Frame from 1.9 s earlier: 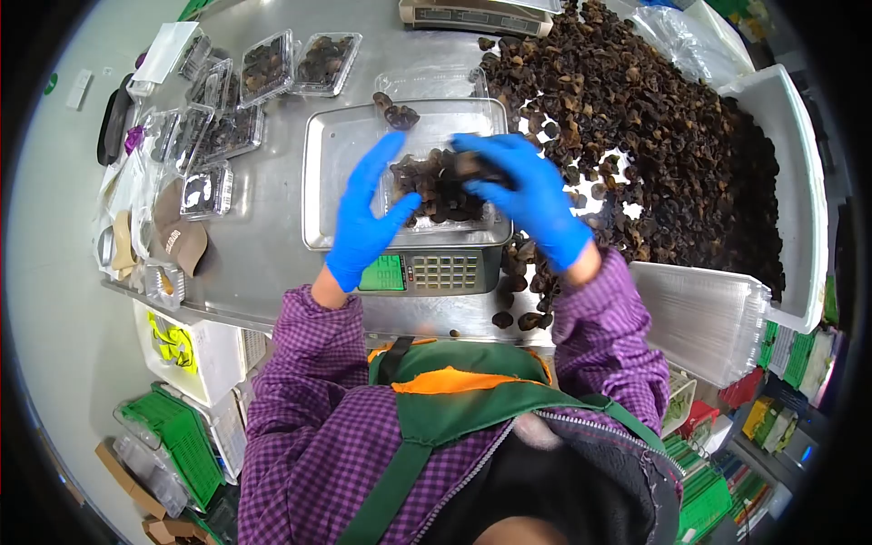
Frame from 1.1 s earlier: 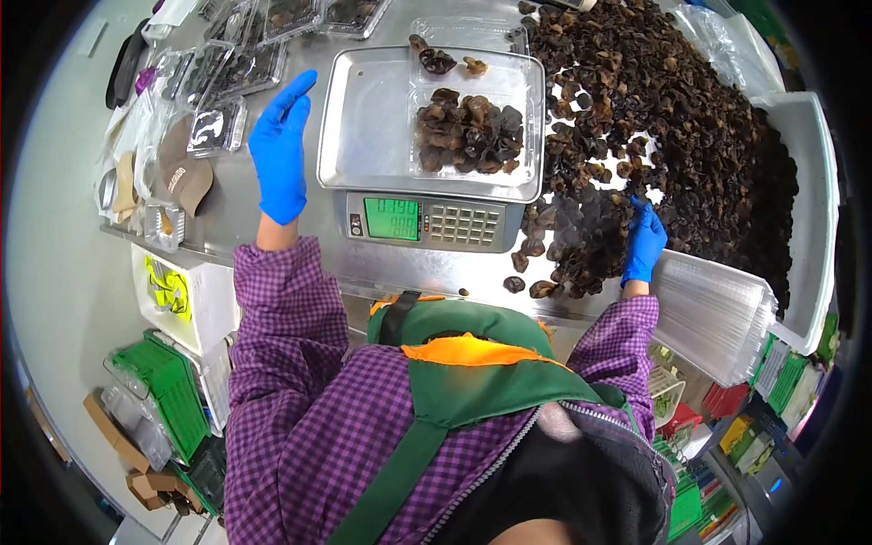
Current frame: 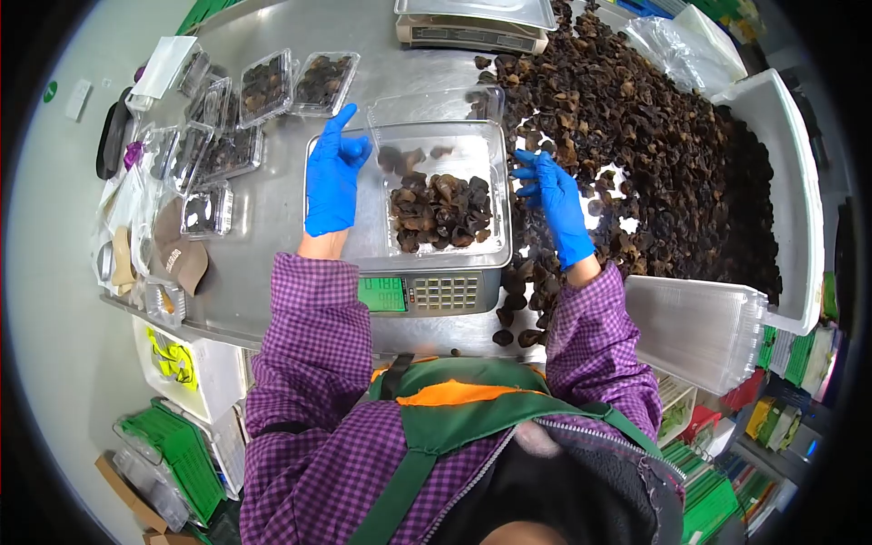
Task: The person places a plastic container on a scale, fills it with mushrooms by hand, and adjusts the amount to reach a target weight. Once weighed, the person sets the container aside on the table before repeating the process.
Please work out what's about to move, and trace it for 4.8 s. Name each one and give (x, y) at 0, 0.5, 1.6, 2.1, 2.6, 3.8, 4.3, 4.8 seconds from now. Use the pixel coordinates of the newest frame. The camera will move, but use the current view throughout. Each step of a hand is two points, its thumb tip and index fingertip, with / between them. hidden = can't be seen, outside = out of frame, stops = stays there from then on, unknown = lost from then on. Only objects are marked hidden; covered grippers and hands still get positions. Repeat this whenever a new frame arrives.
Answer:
clear plastic clamshell container: (439, 193) (444, 209) (420, 204) (420, 202) (267, 101) hidden hidden hidden
clear plastic clamshell container: hidden hidden hidden (794, 342) (490, 144) (466, 73) (447, 166) (446, 180)
handful of dark mushrooms: hidden hidden hidden hidden hidden (603, 194) (427, 182) (435, 198)
left hand: (339, 129)/(354, 114) (377, 233)/(381, 214) (322, 229)/(327, 207) (381, 177)/(371, 157) (251, 143)/(241, 131) (422, 72)/(419, 50) (402, 199)/(388, 162) (385, 204)/(379, 184)
right hand: (542, 157)/(520, 156) (518, 222)/(499, 250) (734, 338)/(737, 329) (788, 373)/(793, 360) (515, 257)/(525, 210) (610, 180)/(615, 167) (425, 204)/(446, 148) (536, 194)/(552, 165)

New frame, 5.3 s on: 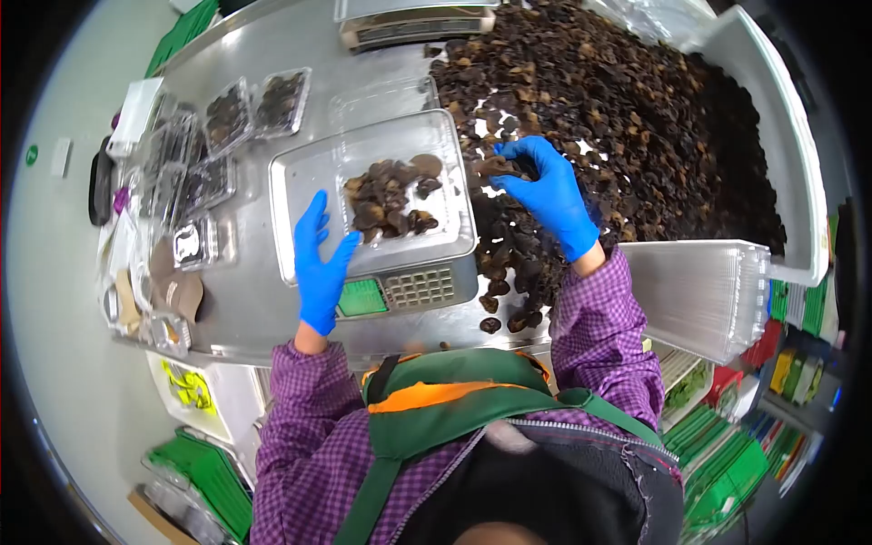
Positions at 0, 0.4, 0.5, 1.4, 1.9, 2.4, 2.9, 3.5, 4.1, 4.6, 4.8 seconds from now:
clear plastic clamshell container: (390, 177) (390, 177) (390, 177) (390, 177) (390, 180) (383, 197) (390, 200) (379, 203) (399, 190) (209, 129) (207, 120)
clear plastic clamshell container: hidden hidden hidden hidden hidden hidden hidden hidden hidden (802, 257) (542, 102)
handful of dark mushrooms: (504, 169) (405, 196) (400, 199) (400, 199) (400, 199) (400, 199) hidden hidden hidden hidden hidden
left hand: (352, 235)/(324, 198) (385, 232)/(361, 184) (382, 234)/(353, 184) (299, 140)/(310, 130) (301, 124)/(318, 109) (288, 151)/(318, 141) (348, 248)/(332, 204) (298, 232)/(295, 205) (356, 182)/(342, 160) (177, 170)/(176, 156) (240, 157)/(255, 132)
right hand: (495, 179)/(502, 157) (395, 169)/(401, 141) (415, 154)/(413, 135) (555, 227)/(548, 212) (437, 170)/(434, 145) (499, 156)/(497, 140) (450, 219)/(451, 205) (730, 296)/(736, 285) (743, 298)/(738, 286) (777, 313)/(794, 294) (505, 241)/(489, 210)

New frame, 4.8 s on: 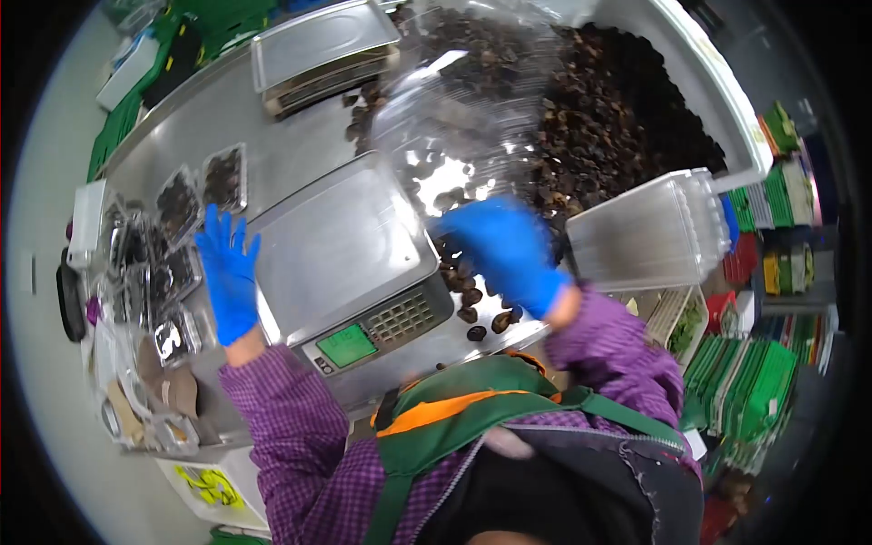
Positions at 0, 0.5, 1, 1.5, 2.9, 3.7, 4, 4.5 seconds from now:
clear plastic clamshell container: (161, 211) (150, 195) (142, 182) stops
clear plastic clamshell container: (456, 116) (334, 229) (346, 232) (350, 226) (328, 243) (328, 243) (341, 231) (354, 249)
handful of dark mushrooms: hidden (507, 107) (475, 136) (356, 224) (334, 266) (334, 266) (334, 266) hidden
left hand: (204, 237)/(212, 212) (312, 269)/(268, 229) (321, 286)/(279, 254) (328, 275)/(305, 227) (266, 317)/(248, 294) (238, 249)/(224, 227) (267, 217)/(265, 210) (317, 296)/(288, 262)
right hand: (461, 246)/(439, 223) (489, 112)/(527, 86) (475, 145)/(478, 126) (355, 240)/(356, 189) (352, 248)/(333, 236) (391, 183)/(382, 174) (387, 189)/(378, 181) (417, 235)/(412, 238)

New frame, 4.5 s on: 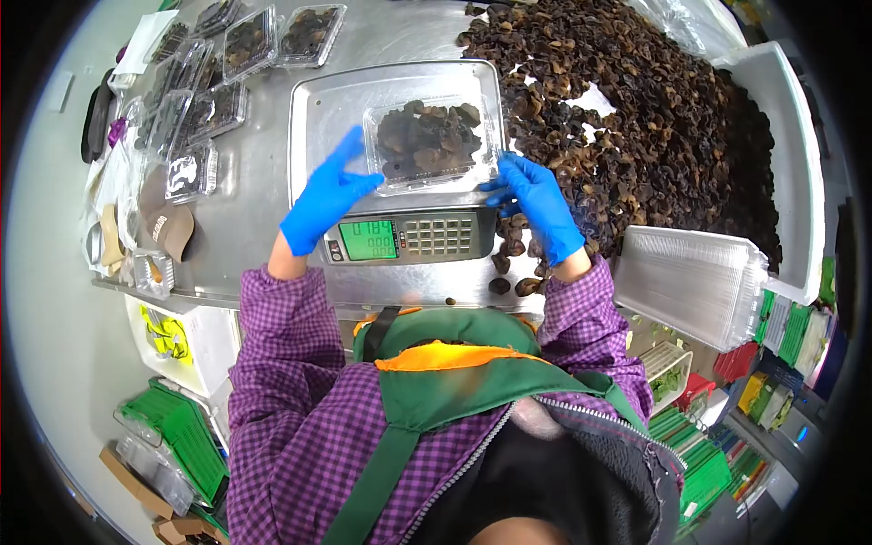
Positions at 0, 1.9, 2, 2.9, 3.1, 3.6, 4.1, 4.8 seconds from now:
clear plastic clamshell container: (428, 144) (235, 59) (206, 70) (242, 137) stops
clear plastic clamshell container: hidden (476, 75) (451, 92) (462, 113) (434, 123) (452, 122) (431, 124) (430, 119)
handful of dark mushrooms: hidden hidden hidden (610, 131) (575, 137) (568, 126) (427, 149) (427, 149)
left hand: (369, 174)/(352, 128) (211, 105)/(192, 88) (191, 116)/(179, 102) (405, 127)/(394, 89) (378, 143)/(365, 111) (404, 149)/(392, 105) (373, 153)/(363, 126) (422, 157)/(415, 115)
right hand: (505, 160)/(494, 161) (565, 166)/(583, 136) (620, 154)/(643, 143) (601, 133)/(618, 127) (571, 151)/(589, 135) (570, 127)/(564, 102) (522, 130)/(536, 92) (470, 130)/(471, 110)

